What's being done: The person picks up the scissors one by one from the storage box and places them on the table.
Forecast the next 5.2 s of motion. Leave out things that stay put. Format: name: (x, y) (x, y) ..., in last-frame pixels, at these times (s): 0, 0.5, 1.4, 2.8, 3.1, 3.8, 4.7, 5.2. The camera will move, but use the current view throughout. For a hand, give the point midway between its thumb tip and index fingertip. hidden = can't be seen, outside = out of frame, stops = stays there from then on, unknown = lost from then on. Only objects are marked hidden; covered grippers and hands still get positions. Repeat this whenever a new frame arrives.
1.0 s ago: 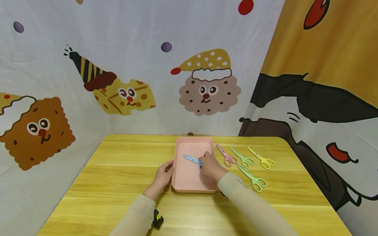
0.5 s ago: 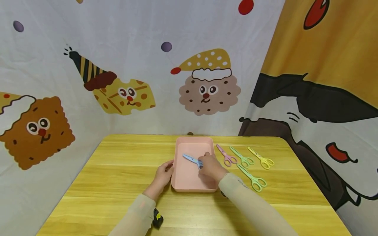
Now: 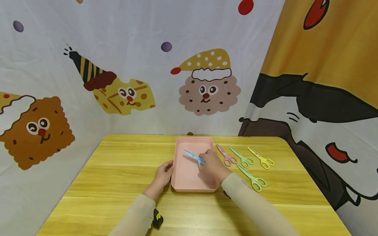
light blue scissors: (197, 158) (198, 156) (207, 152) (228, 156) (234, 157) (241, 158) (251, 162) (257, 165)
right hand: (200, 164) (202, 161) (210, 157) (232, 162) (238, 164) (246, 166) (255, 170) (262, 172)

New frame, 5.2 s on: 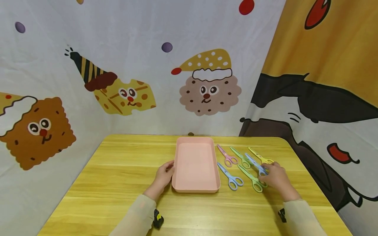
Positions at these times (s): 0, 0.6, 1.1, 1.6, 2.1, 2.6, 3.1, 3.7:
light blue scissors: (258, 166) (264, 168) (266, 170) (267, 173) (268, 174) (268, 174) (269, 174) hidden
right hand: (263, 173) (271, 176) (273, 178) (275, 182) stops

